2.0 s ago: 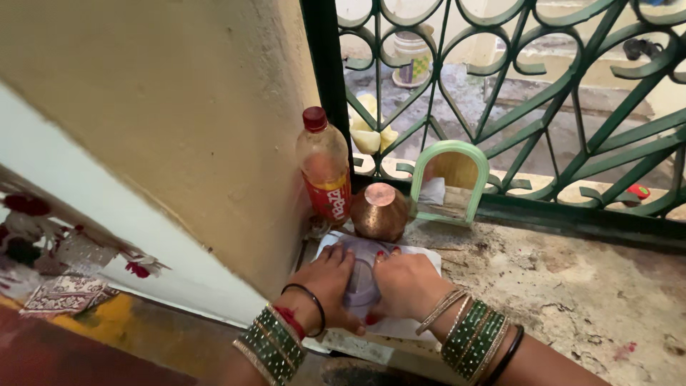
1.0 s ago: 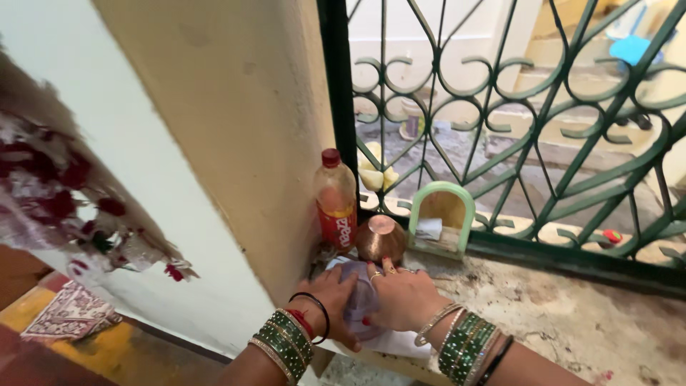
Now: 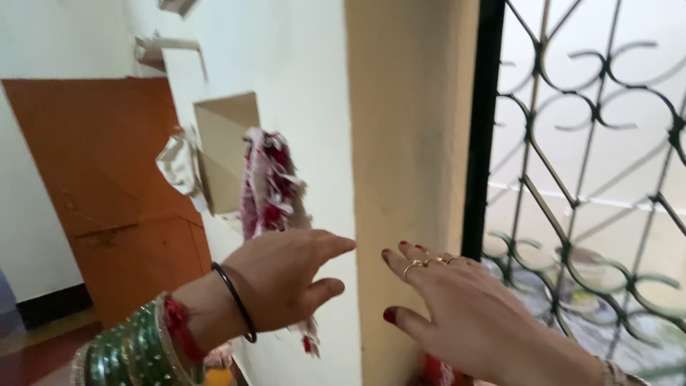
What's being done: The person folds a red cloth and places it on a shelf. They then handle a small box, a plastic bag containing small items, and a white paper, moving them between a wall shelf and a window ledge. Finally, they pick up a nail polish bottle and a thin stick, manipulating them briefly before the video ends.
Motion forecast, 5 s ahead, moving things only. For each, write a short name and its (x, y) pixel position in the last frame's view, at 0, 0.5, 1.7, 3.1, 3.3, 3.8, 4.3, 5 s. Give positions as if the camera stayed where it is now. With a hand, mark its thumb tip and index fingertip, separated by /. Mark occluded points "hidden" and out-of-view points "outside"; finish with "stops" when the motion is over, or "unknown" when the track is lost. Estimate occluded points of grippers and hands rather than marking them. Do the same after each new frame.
red nail polish bottle with black cap: hidden hidden hidden (333, 235) (333, 235) (319, 200) (309, 163) (308, 161)
thick bent dark stick: hidden hidden hidden (313, 239) (313, 239) (313, 239) (313, 239) (319, 209)
left hand: (339, 287)/(349, 245) (149, 208)/(176, 176) (143, 171)/(152, 168) (314, 225)/(325, 224) (328, 236)/(340, 233) (320, 204)/(322, 207) (301, 156)/(306, 170) (318, 220)/(312, 224)
right hand: (396, 315)/(396, 252) (253, 187)/(260, 144) (193, 158)/(207, 150) (301, 174)/(316, 175) (304, 181)/(317, 180) (310, 188)/(328, 174) (301, 174)/(313, 176) (299, 172)/(313, 173)

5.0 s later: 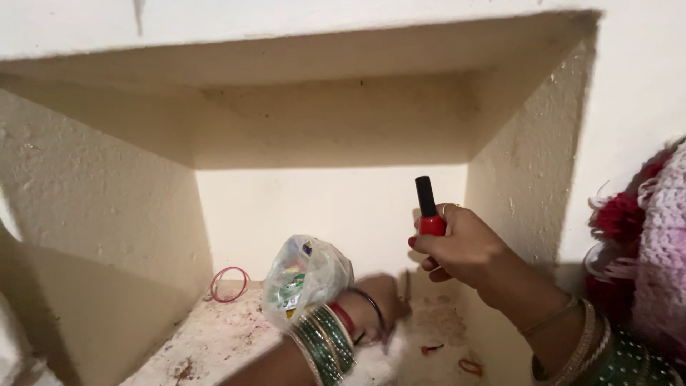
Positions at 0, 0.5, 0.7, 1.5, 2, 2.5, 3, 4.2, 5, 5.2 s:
red nail polish bottle with black cap: (429, 211) (425, 214) (425, 214) (423, 216) (423, 217) (426, 219) (434, 221) (374, 346) (377, 365) (377, 365)
thick bent dark stick: (406, 292) (379, 299) (384, 310) (380, 297) (381, 292) (400, 295) (383, 283) (357, 277) (440, 265) (456, 264)
left hand: (413, 313)/(392, 323) (371, 305)/(372, 306) (373, 308)/(371, 310) (360, 295)/(372, 308) (363, 294)/(373, 308) (387, 301)/(390, 303) (378, 295)/(385, 289) (356, 278)/(362, 269) (413, 247)/(421, 252) (408, 286)/(403, 293)
right hand: (410, 237)/(419, 231) (405, 240)/(415, 232) (405, 241)/(415, 234) (404, 242)/(414, 236) (403, 245)/(414, 238) (404, 248)/(418, 247) (409, 248)/(418, 250) (370, 360)/(381, 355) (446, 237)/(432, 242) (451, 230)/(441, 237)

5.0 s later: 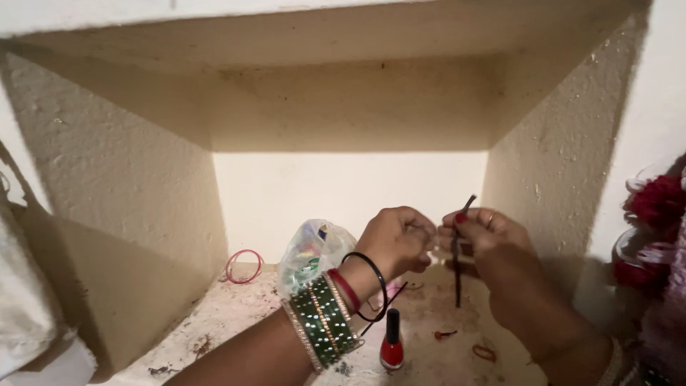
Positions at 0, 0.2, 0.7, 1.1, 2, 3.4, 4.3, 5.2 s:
thick bent dark stick: (456, 249) (473, 248) (481, 257) (462, 252) (438, 303) (423, 304) (437, 300) (422, 266)
thin red bangle: (243, 266) (243, 266) (243, 266) (243, 266) (243, 266) (243, 270) (234, 287) hidden
short white candle: hidden hidden hidden hidden hidden hidden (257, 222) (373, 271)
short piece of thin string: hidden hidden hidden (374, 304) hidden hidden hidden (430, 321)
left hand: (428, 232)/(435, 237) (420, 271)/(414, 278) (426, 277)/(418, 276) (432, 241)/(419, 248) (384, 292)/(379, 288) (267, 247)/(263, 251) (260, 225)/(257, 223) (369, 273)/(372, 267)
right hand: (462, 222)/(447, 227) (468, 215)/(457, 222) (461, 234)/(444, 241) (459, 229)/(428, 237) (441, 286)/(422, 282) (413, 289)/(403, 276) (431, 284)/(416, 276) (390, 263)/(404, 296)

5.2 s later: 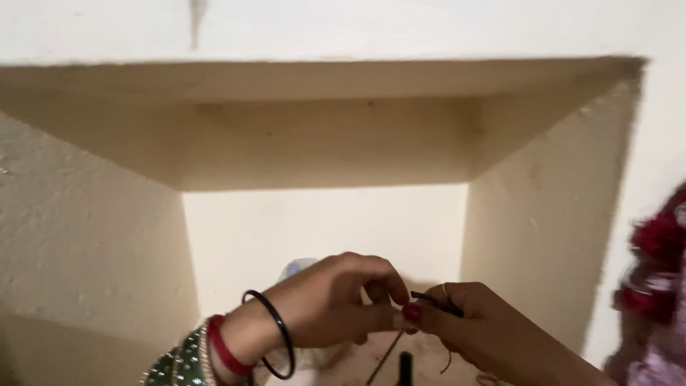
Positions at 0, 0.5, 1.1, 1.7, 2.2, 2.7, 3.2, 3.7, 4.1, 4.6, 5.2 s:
thick bent dark stick: (439, 305) outside outside outside outside outside outside outside outside outside (581, 379)
short white candle: (401, 318) outside outside outside outside hidden hidden hidden hidden hidden hidden
short piece of thin string: (447, 360) outside outside outside outside outside outside outside outside outside hidden
left hand: (401, 322)/(395, 312) outside outside outside outside (682, 385)/(676, 382) outside/(672, 378) outside outside outside outside
right hand: (408, 305)/(422, 338) outside outside outside outside outside outside outside outside outside (539, 344)/(498, 372)

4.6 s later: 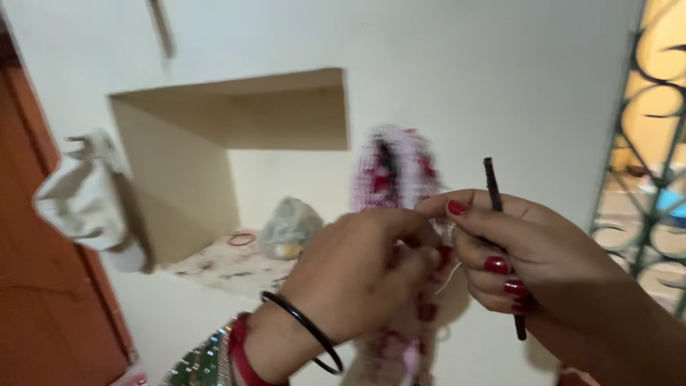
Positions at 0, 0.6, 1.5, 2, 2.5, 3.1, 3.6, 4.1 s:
thick bent dark stick: (504, 247) (275, 225) (344, 219) (372, 246) (363, 242) stops
thin straight black incense stick: (318, 261) (318, 261) (318, 261) (318, 261) (307, 249) (307, 259) (264, 205) (249, 220)
left hand: (427, 259)/(425, 255) (192, 249)/(198, 246) (291, 252)/(298, 255) (321, 265)/(322, 264) (293, 264)/(292, 266) (292, 278)/(286, 277) (257, 221)/(258, 230) (243, 232)/(244, 233)
right hand: (467, 209)/(438, 218) (253, 203)/(238, 213) (336, 203)/(329, 206) (370, 232)/(364, 231) (363, 225)/(354, 227) stops

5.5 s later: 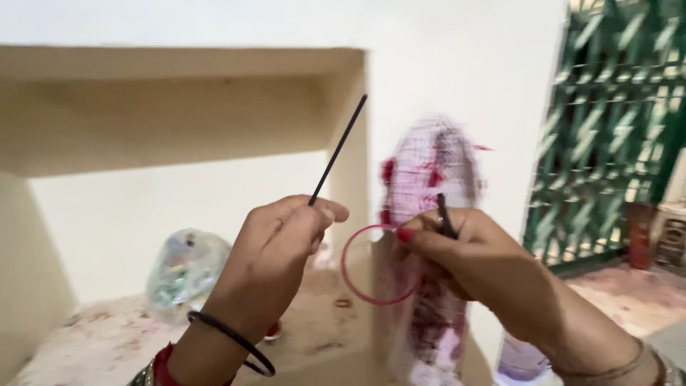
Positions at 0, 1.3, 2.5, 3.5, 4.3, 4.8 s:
thick bent dark stick: (446, 220) outside (567, 234) (573, 243) (555, 253) (539, 254)
thin straight black incense stick: (338, 151) (658, 208) (510, 289) (549, 287) (586, 296) hidden
thin red bangle: (382, 265) outside (534, 308) (566, 283) (566, 283) hidden
left hand: (321, 216)/(345, 227) (652, 232)/(628, 236) (506, 302)/(503, 310) (546, 310)/(545, 314) (549, 272)/(544, 277) (558, 243)/(550, 247)
right hand: (407, 227)/(416, 257) (685, 231)/(682, 249) (564, 241)/(564, 250) (573, 252)/(573, 258) (542, 244)/(538, 248) (524, 240)/(521, 247)

